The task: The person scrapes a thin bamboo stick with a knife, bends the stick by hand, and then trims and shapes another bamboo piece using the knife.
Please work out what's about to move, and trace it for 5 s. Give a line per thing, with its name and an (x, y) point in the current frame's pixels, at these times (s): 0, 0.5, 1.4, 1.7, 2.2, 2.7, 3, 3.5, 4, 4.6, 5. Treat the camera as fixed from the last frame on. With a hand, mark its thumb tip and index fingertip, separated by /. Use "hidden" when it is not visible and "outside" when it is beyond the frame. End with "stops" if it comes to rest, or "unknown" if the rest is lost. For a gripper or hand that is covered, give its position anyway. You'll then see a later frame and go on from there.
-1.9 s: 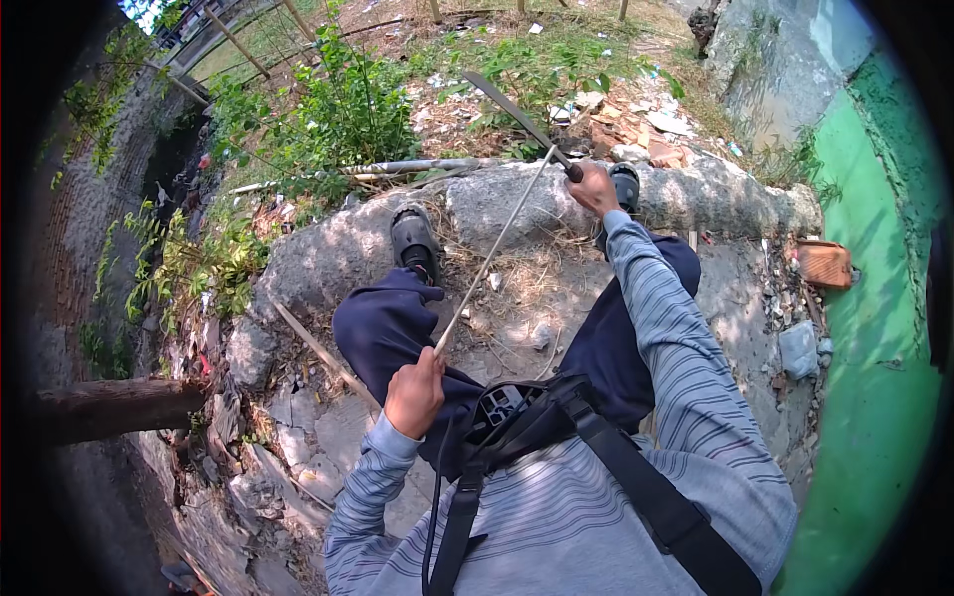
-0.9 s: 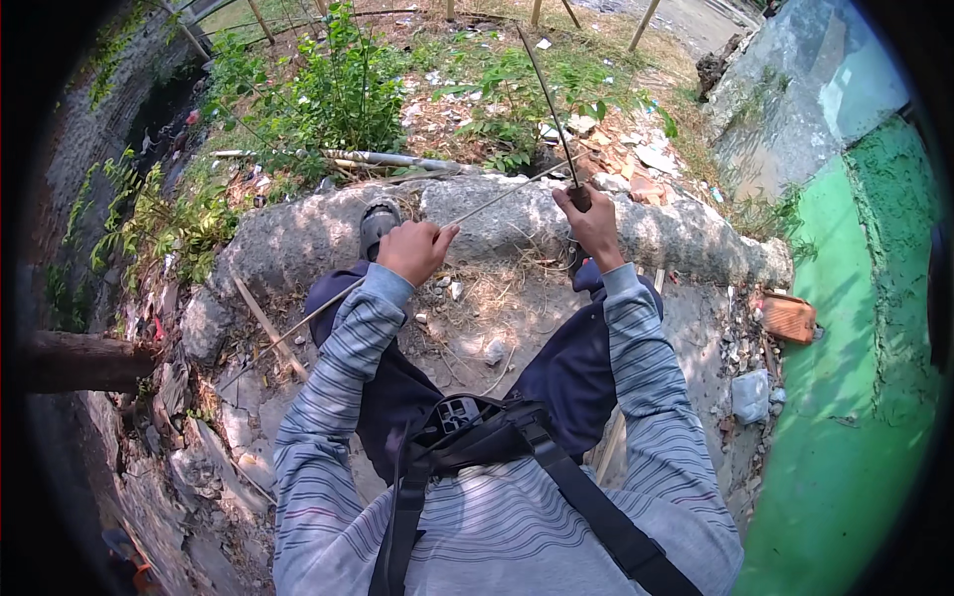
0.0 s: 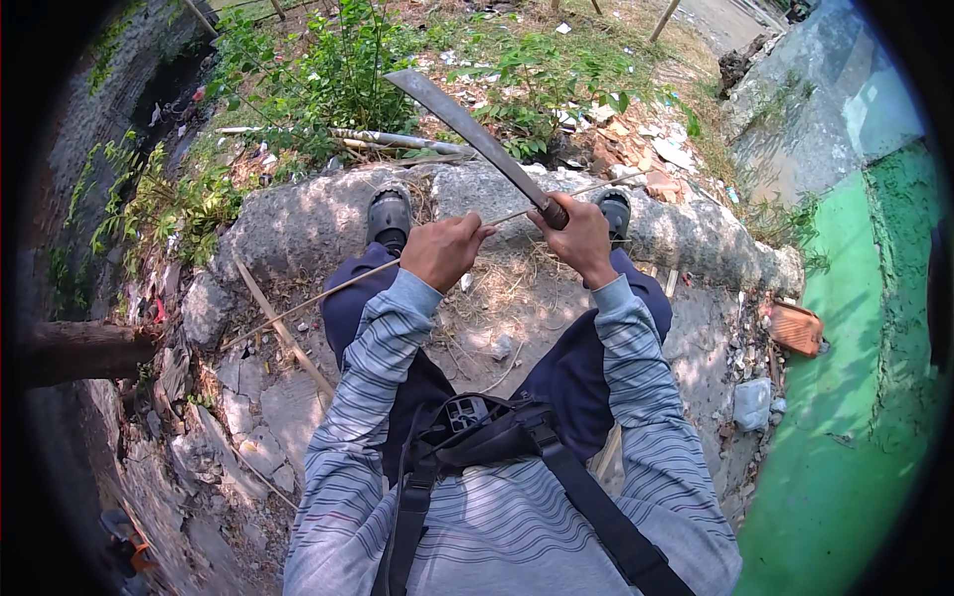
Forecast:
long knife with brown handle: (480, 140) (481, 145) (432, 196) (432, 266) (448, 283) (466, 249) (458, 252) (446, 242) (445, 241) stops
thin bamboo stick: (432, 249) (434, 247) (446, 286) (404, 353) (397, 345) (418, 317) (417, 323) (417, 322) (409, 324) (416, 325) (417, 323)
left hand: (493, 231)/(470, 233) (490, 232)/(471, 231) (468, 268)/(455, 277) (454, 320)/(443, 325) (455, 312)/(451, 313) (466, 283)/(460, 287) (466, 290)/(460, 294) (461, 291)/(455, 292) (445, 302)/(436, 298) (448, 300)/(445, 306) (450, 298)/(447, 302)
right hand: (532, 215)/(545, 202) (530, 219)/(546, 203) (515, 263)/(517, 247) (487, 327)/(489, 319) (477, 337)/(480, 331) (485, 316)/(488, 312) (482, 313)/(487, 310) (481, 306)/(483, 305) (480, 305)/(483, 306) (475, 303)/(482, 303) (480, 298)/(483, 298)

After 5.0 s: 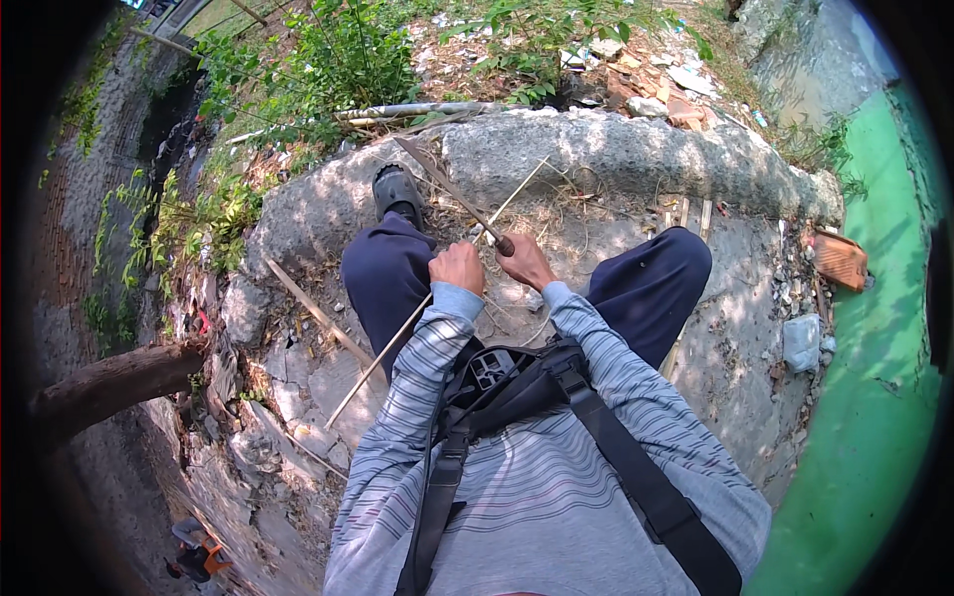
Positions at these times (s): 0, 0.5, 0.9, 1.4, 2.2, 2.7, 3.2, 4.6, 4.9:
long knife with brown handle: (453, 192) (453, 189) (463, 186) (464, 181) (503, 176) (521, 177) (516, 180) (557, 186) (538, 190)
thin bamboo stick: (437, 285) (422, 285) (419, 274) (422, 277) stops
right hand: (500, 250)/(505, 249) (492, 249)/(498, 249) (493, 242)/(503, 244) (499, 235)/(502, 236) (528, 231)/(534, 232) (540, 234)/(545, 237) (529, 229)/(539, 239) (564, 219)/(563, 246) (550, 220)/(553, 246)

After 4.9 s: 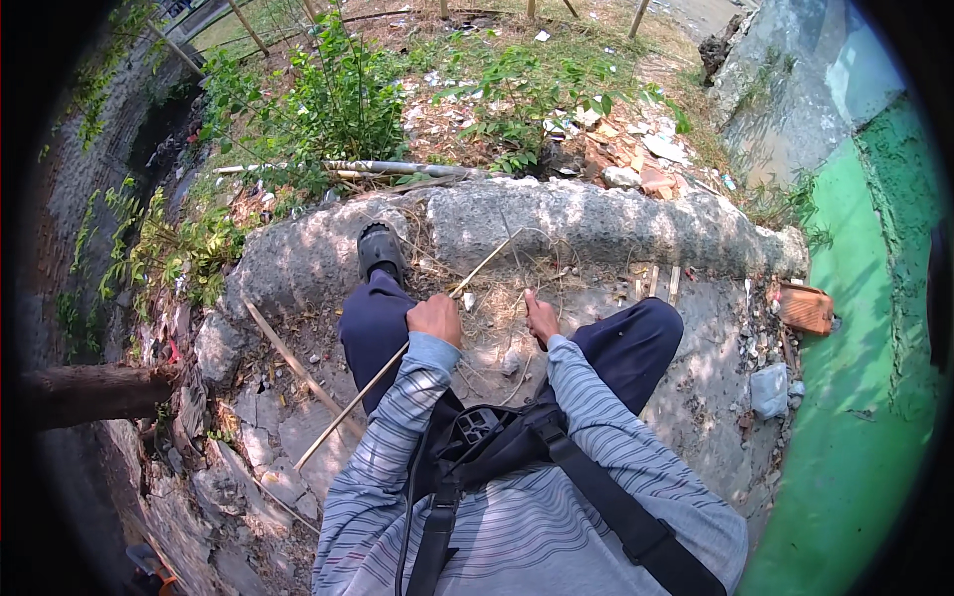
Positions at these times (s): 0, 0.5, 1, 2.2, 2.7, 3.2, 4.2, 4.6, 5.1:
long knife with brown handle: (517, 259) (452, 252) (448, 253) (485, 262) (471, 239) (461, 234) (467, 232) (482, 234) (490, 239)
right hand: (528, 289)/(529, 313) (482, 314)/(492, 310) (474, 318)/(483, 314) (493, 302)/(503, 303) (485, 300)/(495, 301) (485, 294)/(495, 295) (492, 293)/(501, 291) (504, 293)/(514, 293) (510, 297)/(521, 297)

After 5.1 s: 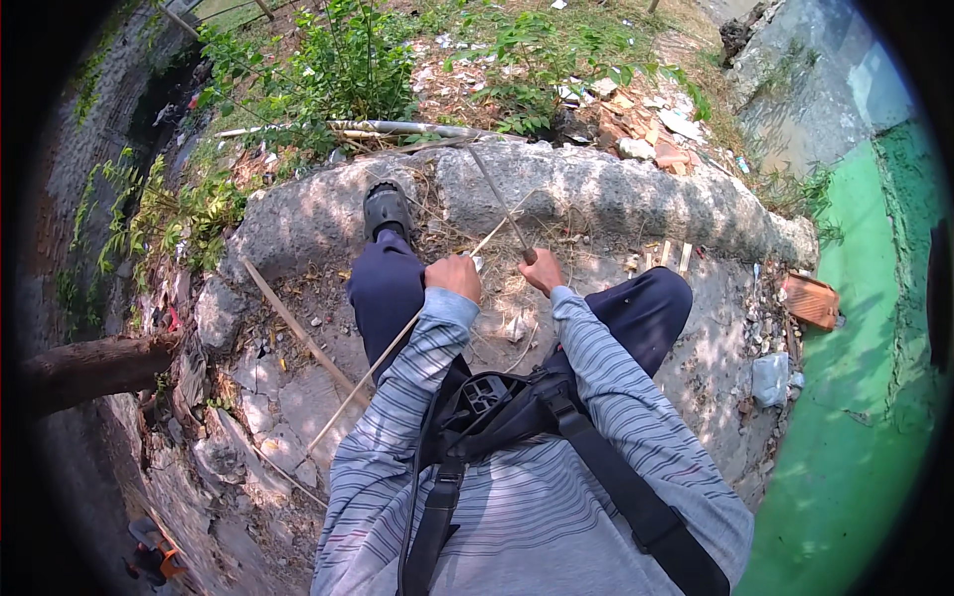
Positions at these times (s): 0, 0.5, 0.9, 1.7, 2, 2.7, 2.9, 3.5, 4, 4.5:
long knife with brown handle: (501, 203) (508, 207) (468, 219) (494, 198) (484, 194) (471, 183) (480, 184) (517, 194) (492, 189) (453, 191)
thin bamboo stick: (420, 313) (421, 314) (424, 319) (427, 318) (425, 319) (399, 307) (389, 297) (400, 288) (395, 286) (385, 296)
left hand: (464, 270)/(460, 274) (464, 273)/(461, 277) (465, 275)/(465, 279) (469, 277)/(465, 277) (465, 274)/(462, 277) (454, 255)/(450, 262) (447, 257)/(444, 257) (457, 252)/(451, 251) (457, 249)/(452, 246) (447, 252)/(443, 251)
right hand: (520, 264)/(530, 264) (530, 267)/(539, 266) (512, 273)/(521, 269) (512, 256)/(522, 258) (503, 253)/(510, 254) (484, 255)/(492, 258) (492, 250)/(500, 252) (516, 245)/(521, 246) (502, 239)/(514, 237) (479, 253)/(491, 256)

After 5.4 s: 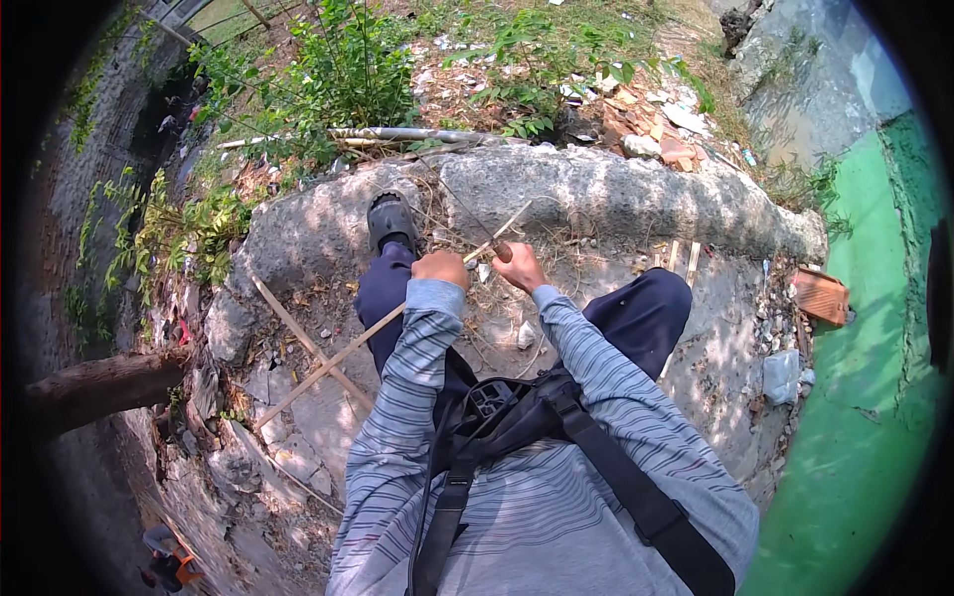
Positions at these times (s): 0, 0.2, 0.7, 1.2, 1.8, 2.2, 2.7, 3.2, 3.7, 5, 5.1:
long knife with brown handle: (474, 218) (460, 209) (462, 204) (497, 206) (508, 220) (499, 220) (506, 225) (499, 223) (493, 227) (507, 220) (491, 219)
right hand: (495, 258)/(504, 258) (488, 262)/(497, 263) (495, 261)/(504, 262) (509, 262)/(522, 263) (518, 273)/(532, 281) (519, 269)/(527, 284) (513, 283)/(529, 285) (522, 283)/(530, 284) (523, 282)/(532, 283) (522, 278)/(530, 280) (509, 275)/(518, 276)

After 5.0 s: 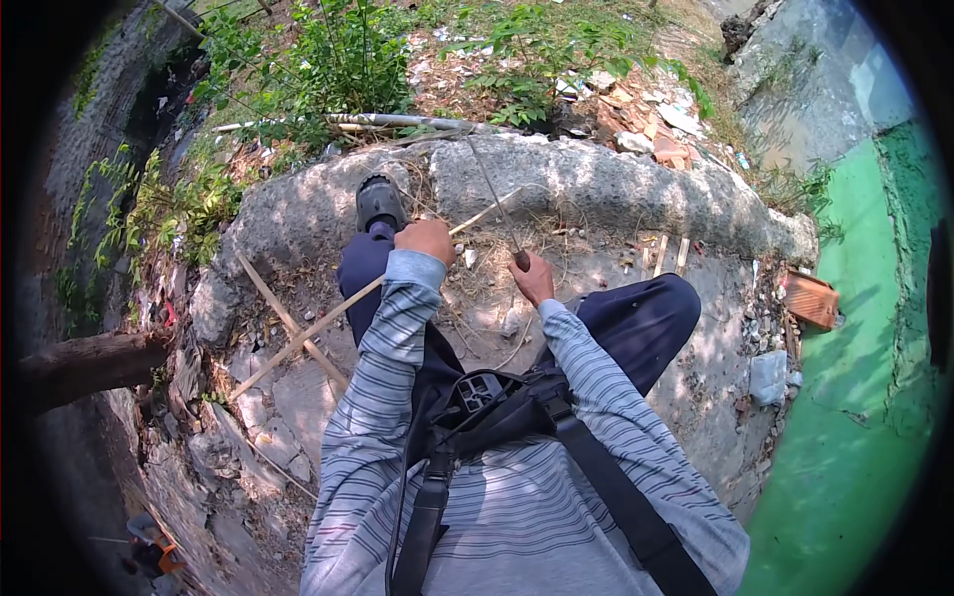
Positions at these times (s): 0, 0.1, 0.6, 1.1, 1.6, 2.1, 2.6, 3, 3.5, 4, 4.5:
long knife with brown handle: (498, 203) (482, 200) (471, 190) (470, 178) (493, 184) (502, 192) (491, 191) (481, 192) (476, 200) (486, 190) (485, 187)
right hand: (511, 261)/(519, 264) (497, 257)/(507, 260) (479, 246)/(487, 249) (474, 244)/(481, 249) (496, 245)/(501, 253) (495, 251)/(502, 257) (493, 248)/(501, 254) (494, 249)/(502, 254) (499, 247)/(509, 247) (505, 245)/(515, 249) (506, 241)/(514, 245)

